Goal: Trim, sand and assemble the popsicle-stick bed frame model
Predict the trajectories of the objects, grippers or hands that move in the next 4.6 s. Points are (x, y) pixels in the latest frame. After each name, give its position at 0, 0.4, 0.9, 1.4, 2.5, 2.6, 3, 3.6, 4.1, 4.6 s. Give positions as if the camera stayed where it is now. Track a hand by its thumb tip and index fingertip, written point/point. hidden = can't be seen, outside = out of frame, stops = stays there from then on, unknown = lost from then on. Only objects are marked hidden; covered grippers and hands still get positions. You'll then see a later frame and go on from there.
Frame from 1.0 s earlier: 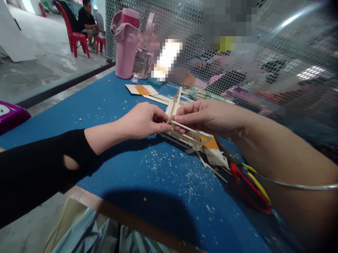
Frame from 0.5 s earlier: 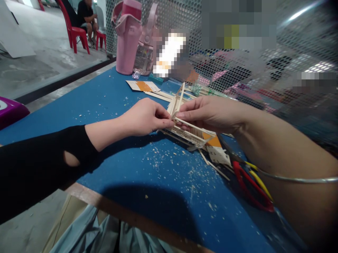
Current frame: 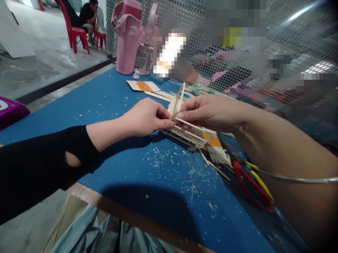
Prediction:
scissors with red and yellow handles: (242, 171) (242, 171) (242, 171) (242, 171) (242, 171) (242, 171) (242, 171) (242, 171) (239, 162) (304, 144)
short thin wooden stick: (174, 118) (174, 118) (174, 116) (172, 118) hidden hidden hidden hidden hidden (240, 141)
left hand: (173, 125)/(168, 127) (173, 125)/(169, 127) (172, 124)/(170, 127) (173, 124)/(173, 126) (172, 124)/(166, 128) (169, 121)/(164, 127) (190, 130)/(178, 133) (222, 151)/(217, 160) (230, 143)/(215, 157) (259, 144)/(230, 153)
right hand: (174, 119)/(180, 121) (172, 119)/(179, 121) (176, 123)/(178, 119) (175, 124)/(176, 118) (217, 118)/(226, 112) (223, 125)/(231, 119) (221, 151)/(225, 147) (235, 141)/(238, 148) (248, 175)/(240, 160) (282, 146)/(264, 122)

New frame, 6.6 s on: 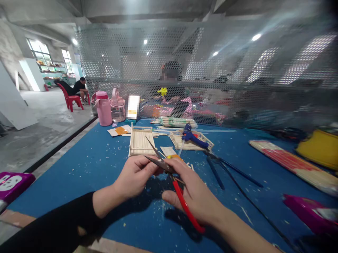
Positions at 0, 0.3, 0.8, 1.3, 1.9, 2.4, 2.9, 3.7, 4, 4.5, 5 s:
scissors with red and yellow handles: (172, 174) (173, 177) (173, 179) (173, 178) (174, 181) (174, 183) (173, 180) (173, 182) (202, 180) (223, 197) (223, 197)
sandpaper sheet, grey with orange and white back: (171, 154) (171, 154) (171, 154) (171, 154) (171, 154) (171, 154) (171, 154) (171, 154) (171, 154) (171, 154) (171, 140)
left hand: (163, 161)/(164, 172) (163, 163)/(166, 175) (159, 165)/(159, 178) (159, 159)/(158, 172) (162, 165)/(160, 177) (162, 167)/(158, 179) (161, 165)/(157, 176) (158, 165)/(161, 175) (157, 160)/(157, 169) (159, 163)/(159, 172) (159, 161)/(161, 171)
right hand: (159, 193)/(158, 162) (164, 183)/(158, 167) (176, 185)/(161, 170) (167, 185)/(158, 170) (157, 194)/(158, 168) (159, 195)/(158, 171) (159, 187)/(159, 173) (162, 196)/(155, 170) (190, 185)/(202, 177) (185, 166)/(186, 166) (174, 154)/(170, 148)

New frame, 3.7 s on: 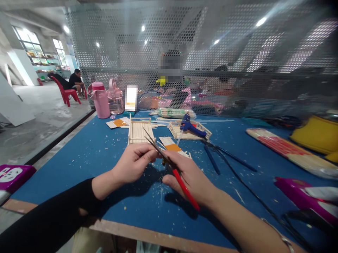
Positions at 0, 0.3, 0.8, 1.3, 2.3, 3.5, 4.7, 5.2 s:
scissors with red and yellow handles: (172, 166) (201, 165) (220, 179) stops
sandpaper sheet, grey with orange and white back: (172, 147) (172, 147) (172, 147) (170, 127) (187, 139) (194, 144) (197, 152) (177, 143)
short thin wooden stick: hidden (157, 149) (158, 152) (159, 152) hidden hidden hidden (165, 154)
left hand: (157, 152)/(160, 161) (156, 148)/(157, 157) (158, 151)/(158, 159) (158, 149)/(160, 158) (166, 157)/(166, 169) (167, 157)/(166, 170) (164, 157)/(163, 170) (164, 153)/(166, 164)
right hand: (161, 180)/(155, 158) (188, 170)/(200, 163) (184, 153)/(184, 154) (173, 141)/(169, 136) (174, 146)/(157, 134) (175, 146)/(156, 134) (171, 156)/(154, 140) (174, 148)/(171, 146)

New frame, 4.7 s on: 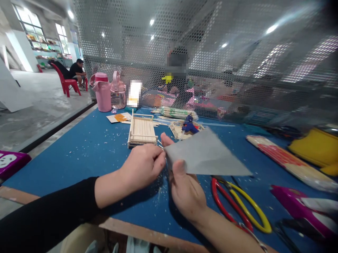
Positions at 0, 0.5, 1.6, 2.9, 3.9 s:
sandpaper sheet, grey with orange and white back: (205, 155) (179, 143) (174, 156) (174, 156) (170, 155)
short thin wooden stick: hidden (168, 153) (166, 152) (162, 153) (161, 149)
left hand: (166, 156)/(164, 169) (167, 152)/(168, 164) (166, 151)/(164, 164) (160, 155)/(164, 155) (159, 149)/(161, 150)
right hand: (176, 156)/(157, 138) (176, 147)/(172, 146) (169, 154)/(165, 154) (162, 153)/(162, 155) (161, 159)/(169, 150)

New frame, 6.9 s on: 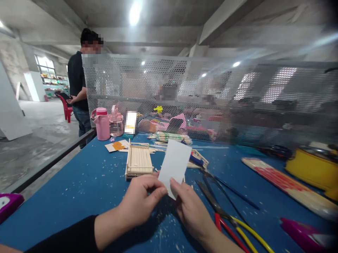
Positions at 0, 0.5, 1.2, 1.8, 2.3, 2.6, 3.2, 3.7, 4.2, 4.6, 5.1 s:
sandpaper sheet, grey with orange and white back: (174, 165) (194, 179) (201, 188) (200, 185) (198, 186) (196, 187) (199, 189) (206, 196) (207, 193) (172, 176) (159, 184)
short thin wooden stick: (164, 186) (166, 189) (163, 185) (167, 191) (164, 186) (167, 193) (166, 189) (166, 191) (159, 179) (159, 176) (165, 193)
left hand: (166, 188)/(169, 196) (165, 187)/(162, 195) (165, 187)/(163, 194) (165, 188)/(163, 197) (164, 187)/(162, 196) (163, 187)/(160, 198) (164, 188)/(162, 197) (164, 189)/(162, 198) (160, 184)/(161, 191) (160, 175)/(161, 182) (171, 190)/(163, 204)
right hand: (168, 176)/(155, 177) (170, 179)/(152, 171) (170, 181)/(151, 172) (171, 183)/(152, 171) unknown

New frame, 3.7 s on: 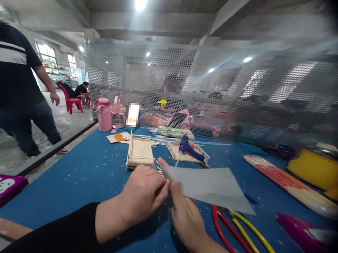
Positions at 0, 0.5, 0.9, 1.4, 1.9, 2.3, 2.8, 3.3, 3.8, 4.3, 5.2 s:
sandpaper sheet, grey with orange and white back: (209, 187) (210, 184) (173, 168) (161, 173) stops
short thin wooden stick: (167, 181) (161, 169) (161, 166) (167, 182) (164, 180) (142, 173) (130, 161) (132, 160) stops
left hand: (166, 179)/(163, 187) (162, 174)/(162, 181) (162, 165)/(162, 172) (173, 179)/(164, 193) (163, 178)/(160, 190) (121, 168)/(123, 154) (132, 167)/(132, 161) (131, 163)/(133, 163) stops
right hand: (170, 178)/(152, 167) (172, 173)/(154, 169) (173, 171)/(174, 163) (165, 181)/(163, 183) (166, 179)/(164, 182) (145, 170)/(145, 174) (135, 159)/(132, 162) (135, 158)/(132, 163) (134, 159)/(131, 163) (140, 158)/(136, 150) (135, 156)/(136, 145)

